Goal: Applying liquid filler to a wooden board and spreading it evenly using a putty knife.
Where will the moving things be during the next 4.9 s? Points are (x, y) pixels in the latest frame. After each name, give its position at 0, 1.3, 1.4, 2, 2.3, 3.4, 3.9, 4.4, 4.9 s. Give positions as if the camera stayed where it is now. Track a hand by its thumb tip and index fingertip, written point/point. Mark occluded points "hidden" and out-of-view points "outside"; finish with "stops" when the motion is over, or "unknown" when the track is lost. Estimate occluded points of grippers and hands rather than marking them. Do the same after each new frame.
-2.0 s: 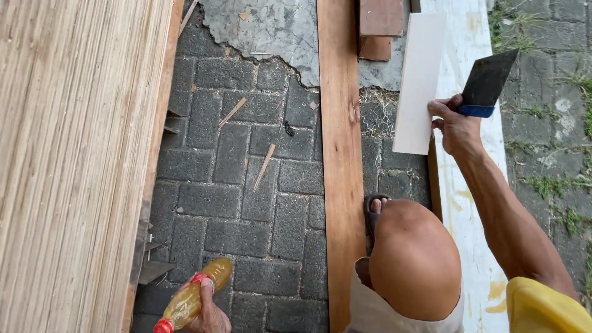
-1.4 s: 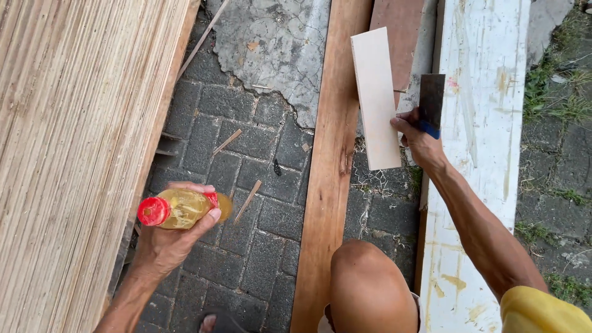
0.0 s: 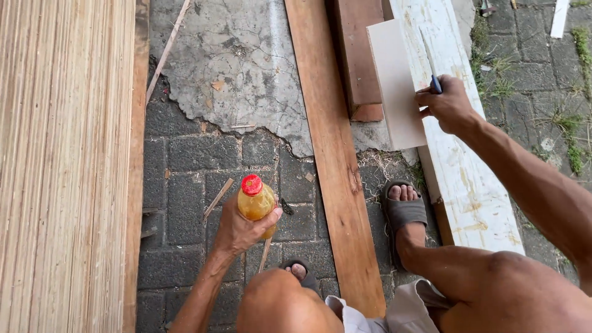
red-capped plastic bottle of yellow liquid: (258, 207) (383, 110) (385, 116) (359, 94) (326, 71) (333, 73) (341, 39) (376, 17) (290, 37)
small pale wooden board: (397, 85) (383, 61) (383, 60) (379, 63) stops
wide putty knife with blue grip: (431, 67) (417, 29) (416, 37) (454, 41) (456, 71) (456, 67) (453, 52) (426, 23) (414, 33)
left hand: (277, 213)/(268, 197) (399, 121)/(389, 110) (399, 128)/(391, 115) (375, 107)/(362, 92) (331, 81)/(337, 70) (338, 81)/(343, 78) (344, 56)/(349, 30) (384, 39)/(371, 20) (301, 39)/(284, 29)
right hand: (419, 96)/(427, 93) (404, 42)/(394, 49) (403, 46)/(392, 52) (436, 47)/(416, 71) (426, 82)/(420, 105) (442, 76)/(441, 94) (454, 57)/(451, 55) (434, 38)/(432, 14) (420, 40)/(411, 31)

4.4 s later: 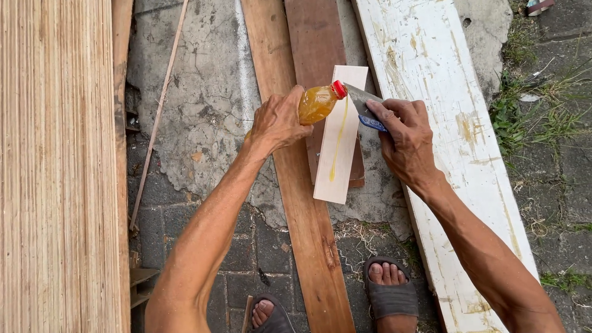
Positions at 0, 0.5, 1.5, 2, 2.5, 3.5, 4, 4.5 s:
red-capped plastic bottle of yellow liquid: (298, 113) (219, 140) (210, 165) stops
small pale wooden board: (340, 134) (340, 134) (340, 134) (347, 154) (328, 134) (350, 140) stops
wide putty knife with blue grip: (367, 107) (368, 107) (378, 113) (376, 146) (398, 147) (363, 140) (379, 103) (350, 97)
left hand: (320, 129)/(302, 108) (235, 135)/(216, 127) (329, 220)/(332, 209) (336, 218)/(339, 215) (329, 201)/(333, 201) (348, 202)/(359, 211) stops
right hand: (385, 122)/(371, 100) (377, 114)/(363, 106) (389, 123)/(367, 112) (391, 152)/(383, 147) (407, 147)/(400, 133) (382, 142)/(358, 146) (405, 118)/(364, 108) (378, 95)/(339, 103)

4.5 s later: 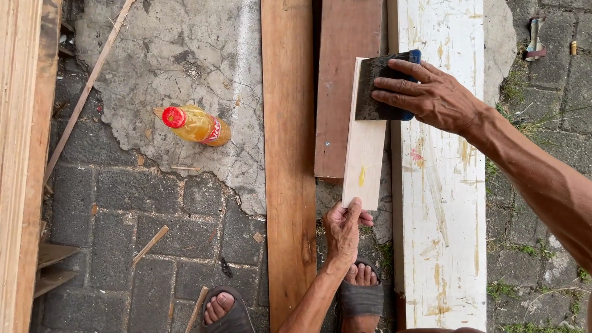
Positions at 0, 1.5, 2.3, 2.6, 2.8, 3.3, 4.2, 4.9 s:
wide putty knife with blue grip: (387, 87) (454, 93) (376, 143) (374, 142) (379, 139) (433, 154) (372, 183) (381, 179)
left hand: (356, 200)/(365, 211) (356, 201)/(365, 213) (355, 198)/(363, 210) (354, 198)/(362, 210) (354, 199)/(363, 208) (356, 200)/(357, 209) (337, 200)/(344, 200) (334, 200)/(342, 201)
right hand: (416, 94)/(376, 90) (470, 118)/(440, 93) (393, 151)/(363, 148) (390, 151)/(363, 147) (405, 150)/(368, 145) (449, 176)/(420, 154) (382, 195)/(357, 188) (403, 193)/(367, 183)

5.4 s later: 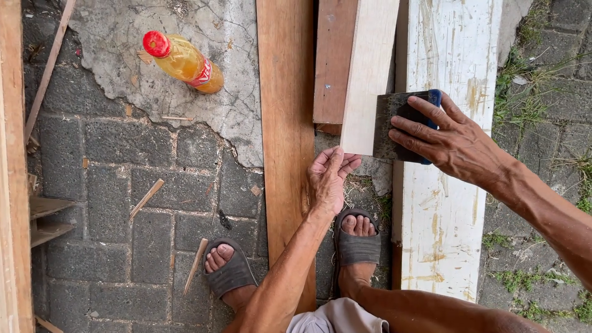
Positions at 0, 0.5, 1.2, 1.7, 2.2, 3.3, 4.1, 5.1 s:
small pale wooden board: (369, 72) (368, 79) (370, 84) stops
wide putty knife with blue grip: (406, 127) (444, 64) (411, 92) (404, 12) (420, 77) outside (373, 40) (365, 17)
left hand: (340, 151)/(343, 150) (344, 161)/(347, 160) (342, 161)/(346, 161) (341, 160)/(345, 161) (341, 160)/(345, 163) (342, 159)/(346, 164) (342, 160)/(347, 161) (342, 161)/(346, 165)
right hand: (431, 142)/(393, 131) (458, 72)/(445, 54) (431, 100)/(423, 91) (421, 20)/(412, 9) (432, 89)/(428, 73) outside (392, 51)/(386, 51) (370, 23)/(369, 14)

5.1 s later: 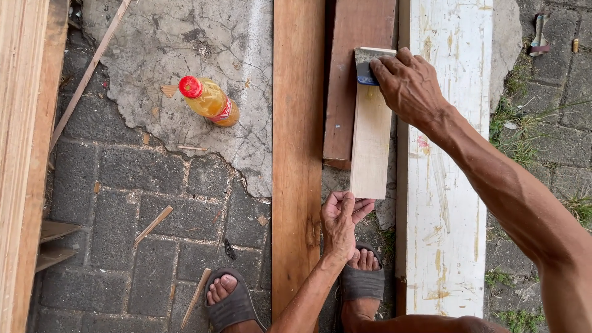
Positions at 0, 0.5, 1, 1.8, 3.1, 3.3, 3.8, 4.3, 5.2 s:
wide putty knife with blue grip: (373, 67) (370, 91) (401, 75) (381, 66) (373, 118) (378, 131) (374, 96) (366, 168) (462, 171)
left hand: (349, 193)/(353, 197) (349, 192)/(352, 197) (347, 192)/(349, 197) (347, 191)/(349, 196) (349, 188)/(350, 193) (346, 187)/(348, 192) (344, 185)/(348, 187) (352, 187)/(357, 188) (326, 188)/(351, 184)
right hand: (377, 72)/(376, 64) (383, 92)/(374, 94) (415, 78)/(399, 69) (396, 64)/(397, 77) (385, 136)/(365, 119) (395, 142)/(378, 124) (385, 97)/(396, 108) (380, 176)/(386, 183) (483, 180)/(481, 193)

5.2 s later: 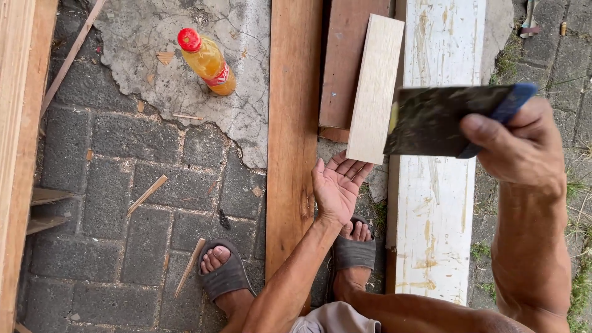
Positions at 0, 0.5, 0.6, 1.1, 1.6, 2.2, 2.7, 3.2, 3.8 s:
small pale wooden board: (376, 89) (375, 87) (374, 88) (377, 92) (371, 94) (372, 93) (386, 76) (458, 62) outside
wide putty knife with blue grip: (453, 120) (476, 100) (467, 99) (459, 125) (445, 124) (448, 131) (472, 140) (549, 167) (539, 156)
left hand: (321, 159)/(346, 155) (329, 150)/(349, 147) (331, 149)/(347, 149) (342, 153)/(354, 144) (334, 153)/(346, 142) (343, 163)/(343, 143) (349, 152)/(348, 131) (424, 121)/(417, 108) (405, 85)/(403, 67)
right hand: (472, 127)/(471, 141) (489, 107)/(491, 89) (480, 107)/(481, 87) (471, 129)/(471, 111) (464, 129)/(460, 102) (462, 134)/(459, 114) (486, 140)/(485, 127) (565, 175)/(565, 159) (578, 161)/(568, 126)

